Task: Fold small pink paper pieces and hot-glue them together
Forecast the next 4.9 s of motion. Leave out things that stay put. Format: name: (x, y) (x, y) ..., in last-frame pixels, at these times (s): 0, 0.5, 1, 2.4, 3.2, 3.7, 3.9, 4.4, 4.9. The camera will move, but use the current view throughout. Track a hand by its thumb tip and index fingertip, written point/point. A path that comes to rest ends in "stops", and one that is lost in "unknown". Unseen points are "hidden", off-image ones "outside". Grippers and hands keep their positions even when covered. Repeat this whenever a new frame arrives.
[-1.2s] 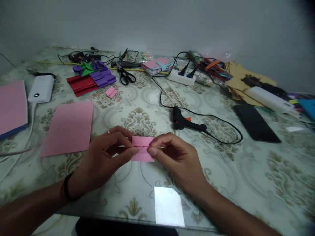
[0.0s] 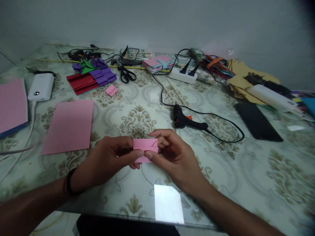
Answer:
small pink folded paper: (145, 149) (144, 150) (142, 151) (137, 157) (140, 155) (141, 150) (140, 150) (139, 148) (144, 147)
left hand: (142, 152)/(140, 160) (144, 150)/(143, 160) (144, 153)/(142, 156) (137, 165)/(137, 170) (136, 163)/(135, 167) (139, 156)/(130, 165) (138, 154)/(125, 167) (134, 143)/(133, 167) (136, 153)/(140, 142)
right hand: (144, 152)/(148, 136) (141, 150)/(143, 157) (145, 150)/(148, 166) (137, 163)/(142, 166) (149, 162)/(149, 164) (153, 157)/(155, 159) (149, 152)/(151, 148) (144, 154)/(142, 144) (144, 152)/(145, 141)

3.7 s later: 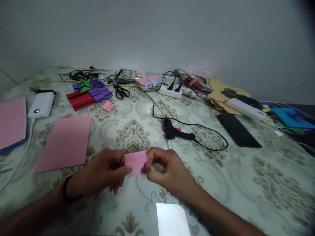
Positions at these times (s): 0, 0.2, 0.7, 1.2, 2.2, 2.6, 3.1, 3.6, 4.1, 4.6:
small pink folded paper: (135, 163) (134, 162) (133, 161) (138, 160) (138, 167) (140, 167) (140, 171) (142, 178) (139, 174) (133, 169)
left hand: (134, 169)/(125, 178) (133, 167)/(120, 180) (128, 156)/(128, 180) (131, 166)/(134, 155) (132, 159)/(128, 160) (136, 162)/(135, 166) (138, 165)/(136, 174) (138, 169)/(134, 181) (137, 166)/(130, 178) (133, 156)/(130, 169)
right hand: (146, 170)/(148, 171) (142, 165)/(145, 161) (138, 167)/(136, 157) (138, 164)/(139, 154) (138, 159)/(144, 163) (138, 158)/(141, 152) (136, 160)/(139, 168) (136, 162)/(140, 173) (138, 157)/(139, 163) (137, 167)/(136, 168)

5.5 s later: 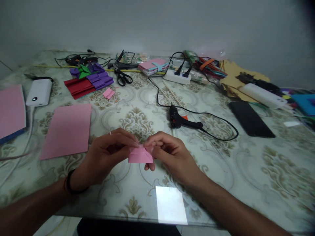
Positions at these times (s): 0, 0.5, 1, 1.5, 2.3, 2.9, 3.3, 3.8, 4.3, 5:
small pink folded paper: (140, 154) (140, 154) (140, 151) (139, 156) (140, 150) (139, 151) (138, 151) (138, 150) (139, 148) (138, 152)
left hand: (133, 148)/(139, 149) (136, 149)/(139, 149) (137, 147)/(138, 144) (140, 150)/(141, 153) (137, 149)/(139, 143) (139, 148)/(138, 145) (137, 145)/(139, 149) (137, 150)/(137, 148) (139, 151)/(140, 150) (138, 151)/(134, 163)
right hand: (145, 147)/(144, 148) (143, 148)/(143, 147) (142, 146)/(142, 144) (136, 152)/(142, 156) (142, 146)/(141, 139) (144, 148)/(137, 147) (146, 150)/(136, 154) (142, 153)/(139, 154) (139, 152)/(146, 156) (138, 154)/(148, 166)

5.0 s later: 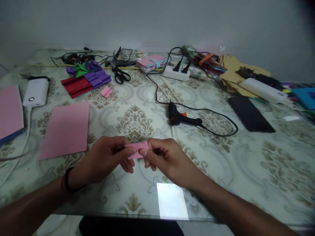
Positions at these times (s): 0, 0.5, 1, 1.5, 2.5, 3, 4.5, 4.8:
small pink folded paper: (137, 150) (139, 148) (139, 153) (140, 153) (139, 154) (140, 156) (139, 147) (136, 143)
left hand: (137, 149)/(133, 161) (141, 158)/(138, 164) (137, 151)/(136, 154) (132, 151)/(131, 156) (133, 150)/(132, 157) (136, 156)/(131, 165) (138, 147)/(135, 161) (135, 145)/(130, 162)
right hand: (136, 152)/(147, 164) (136, 151)/(143, 158) (139, 153)/(140, 157) (144, 147)/(146, 153) (145, 153)/(144, 151) (144, 159)/(147, 161) (134, 152)/(138, 163) (137, 146)/(144, 160)

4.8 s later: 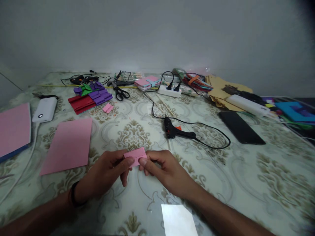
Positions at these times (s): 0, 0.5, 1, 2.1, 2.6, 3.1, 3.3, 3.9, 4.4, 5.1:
small pink folded paper: (135, 157) (134, 160) (133, 164) (132, 157) (134, 162) (133, 160) (133, 161) (135, 158) (136, 155) (139, 169)
left hand: (134, 159)/(130, 176) (134, 163)/(128, 183) (133, 164)/(125, 180) (131, 155)/(123, 167) (129, 154)/(134, 156) (128, 158)/(129, 162) (127, 159)/(128, 163) (126, 153)/(131, 153) (126, 153)/(129, 155) (132, 171)/(142, 160)
right hand: (136, 159)/(143, 174) (139, 157)/(144, 174) (134, 163)/(143, 176) (136, 167)/(136, 148) (138, 160)/(141, 162) (139, 161)/(138, 163) (139, 161)/(137, 162) (141, 153)/(141, 159) (140, 157)/(140, 146) (136, 165)/(134, 160)

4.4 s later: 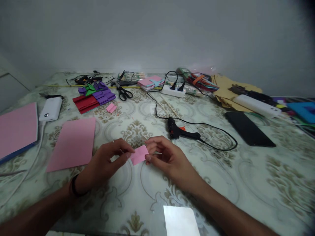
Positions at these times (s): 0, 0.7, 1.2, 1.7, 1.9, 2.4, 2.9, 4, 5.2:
small pink folded paper: (139, 155) (142, 169) (142, 170) (138, 157) (135, 157) (135, 158) (134, 159) (121, 137) (121, 136)
black-handled scissors: (122, 90) (122, 90) (122, 90) (122, 90) (122, 90) (122, 90) (122, 90) (118, 93) (147, 142)
left hand: (129, 153)/(132, 155) (135, 170)/(145, 160) (139, 177)/(139, 178) (136, 162)/(136, 165) (135, 161)/(135, 166) (136, 162)/(136, 168) (136, 162)/(135, 168) (124, 142)/(122, 144) (121, 145)/(123, 144)
right hand: (144, 157)/(143, 145) (139, 165)/(138, 160) (139, 165)/(136, 160) (141, 163)/(139, 155) (141, 165)/(140, 164) (141, 164)/(140, 167) (141, 164)/(139, 167) (122, 99)/(125, 94) (157, 154)/(153, 132)

